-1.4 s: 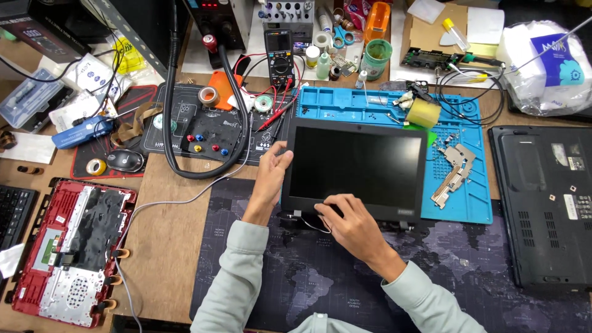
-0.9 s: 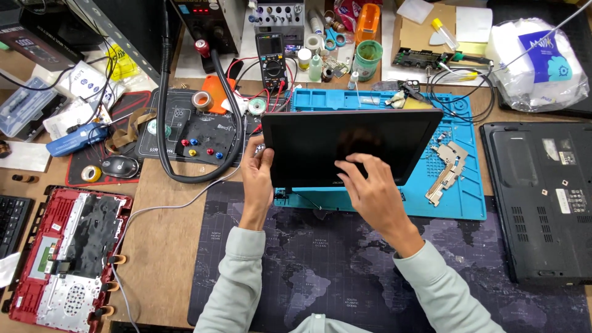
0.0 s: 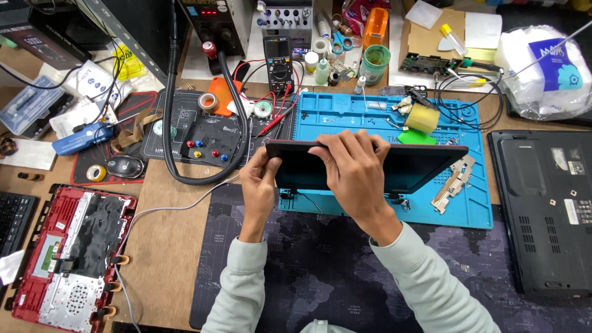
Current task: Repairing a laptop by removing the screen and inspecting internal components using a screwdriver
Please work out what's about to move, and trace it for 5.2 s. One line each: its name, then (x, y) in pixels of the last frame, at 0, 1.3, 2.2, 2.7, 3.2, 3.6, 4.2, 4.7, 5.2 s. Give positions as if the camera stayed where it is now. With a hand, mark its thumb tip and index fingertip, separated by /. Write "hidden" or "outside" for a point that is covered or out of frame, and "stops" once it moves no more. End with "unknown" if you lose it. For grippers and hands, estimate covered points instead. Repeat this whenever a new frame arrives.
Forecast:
black Acer laptop screen assembly: (356, 168) (356, 175) (347, 172) (348, 177) (353, 170) (346, 161) (345, 179) stops
left hand: (278, 156)/(285, 150) (434, 160)/(424, 162) (436, 161)/(426, 156) (422, 172)/(436, 158) (283, 178)/(262, 154) (280, 179)/(278, 175) (281, 182)/(283, 178) (281, 206)/(279, 176) (280, 210)/(278, 177)
right hand: (312, 147)/(317, 144) (447, 163)/(444, 156) (412, 189)/(407, 178) (411, 192)/(406, 185) (412, 187)/(409, 179) (406, 190)/(415, 172) (405, 207)/(409, 190) (403, 231)/(413, 195) (401, 236)/(413, 189)

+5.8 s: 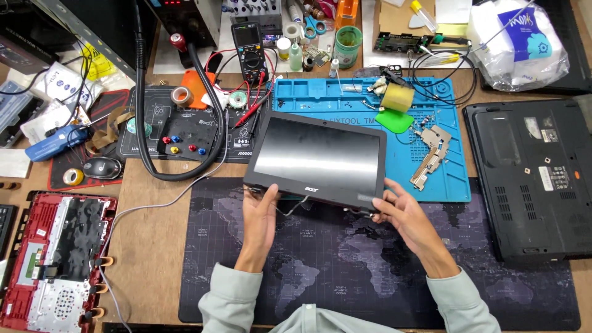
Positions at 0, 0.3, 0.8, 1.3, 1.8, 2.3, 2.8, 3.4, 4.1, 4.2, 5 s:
black Acer laptop screen assembly: (317, 161) (312, 164) (325, 181) (329, 186) (328, 179) stops
red laptop palmrest with keyboard backplate: (57, 264) (57, 264) (57, 264) (57, 264) (57, 264) (57, 264) (57, 264) (57, 264) (33, 259) (36, 258) (37, 255)
left hand: (277, 188)/(257, 169) (273, 177)/(256, 164) (296, 140)/(289, 134) (339, 136)/(335, 128) (346, 135)/(343, 123) (345, 134)/(345, 114) (347, 149)/(344, 121) (221, 158)/(218, 137) (53, 220)/(45, 216) (51, 221)/(40, 217) (48, 214)/(33, 216)
right hand: (376, 203)/(378, 180) (374, 209)/(364, 200) (375, 212)/(373, 193) (352, 235)/(346, 234) (342, 226)/(337, 234) (339, 221)/(337, 231) (339, 223)/(330, 226) (218, 220)/(213, 221) (117, 215)/(108, 202) (120, 219)/(110, 198) (74, 225)/(94, 194)

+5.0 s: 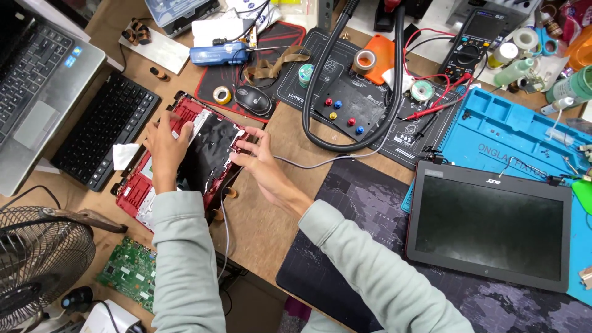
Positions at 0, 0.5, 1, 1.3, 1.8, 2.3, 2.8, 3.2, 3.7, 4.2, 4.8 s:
red laptop palmrest with keyboard backplate: (185, 165) (193, 163) (246, 166) (310, 177) (437, 239) (504, 260) (515, 245) (520, 247) (530, 250) stops
left hand: (192, 124)/(179, 120) (193, 110)/(164, 105) (227, 106)/(212, 97) (273, 120)/(268, 110) (370, 200)/(365, 169) (435, 283)/(437, 250) (449, 280)/(445, 247) (435, 234)/(416, 227) (417, 150)/(424, 161) (423, 147)/(425, 151) (447, 150)/(445, 154)
right hand: (231, 155)/(248, 129) (238, 151)/(263, 128) (302, 137)/(316, 117) (365, 139)/(373, 118) (462, 161)/(451, 143) (491, 186)/(481, 174) (462, 310)/(473, 283) (487, 296)/(480, 283) (495, 298)/(486, 285) (492, 294)/(488, 285) (490, 293)/(489, 285)

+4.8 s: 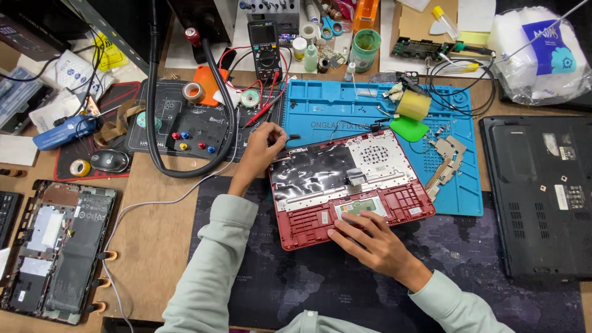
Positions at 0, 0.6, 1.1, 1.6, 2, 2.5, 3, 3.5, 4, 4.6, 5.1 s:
red laptop palmrest with keyboard backplate: (350, 190) (347, 169) (343, 179) stops
left hand: (285, 136)/(285, 140) (252, 131)/(273, 130) (253, 136)/(274, 134) (258, 136)/(275, 136) (261, 141)/(271, 134) (258, 164)/(272, 155) (266, 166)/(275, 157) (285, 139)/(290, 136) (276, 143)/(278, 139) (281, 138)/(285, 142) (276, 154)/(279, 147)
right hand: (340, 240)/(331, 234) (347, 198)/(324, 200) (341, 224)/(326, 221) (335, 233)/(330, 220) (333, 231)/(334, 214) (334, 232)/(333, 215) (334, 233)/(334, 216) (334, 232)/(336, 218) (334, 233)/(339, 220) (334, 232)/(338, 219) (325, 178)/(320, 173)

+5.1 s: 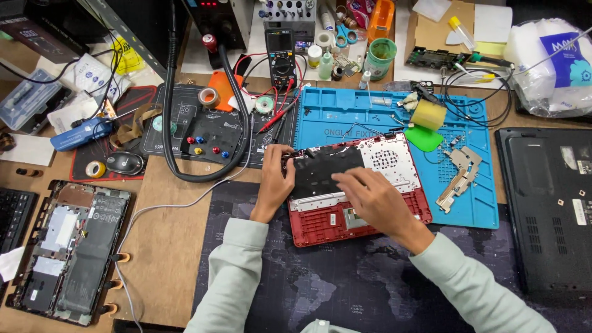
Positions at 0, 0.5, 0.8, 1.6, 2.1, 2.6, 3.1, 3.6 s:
right hand: (340, 186)/(335, 180) (304, 165)/(299, 146) (318, 156)/(296, 148) (327, 149)/(310, 145) stops

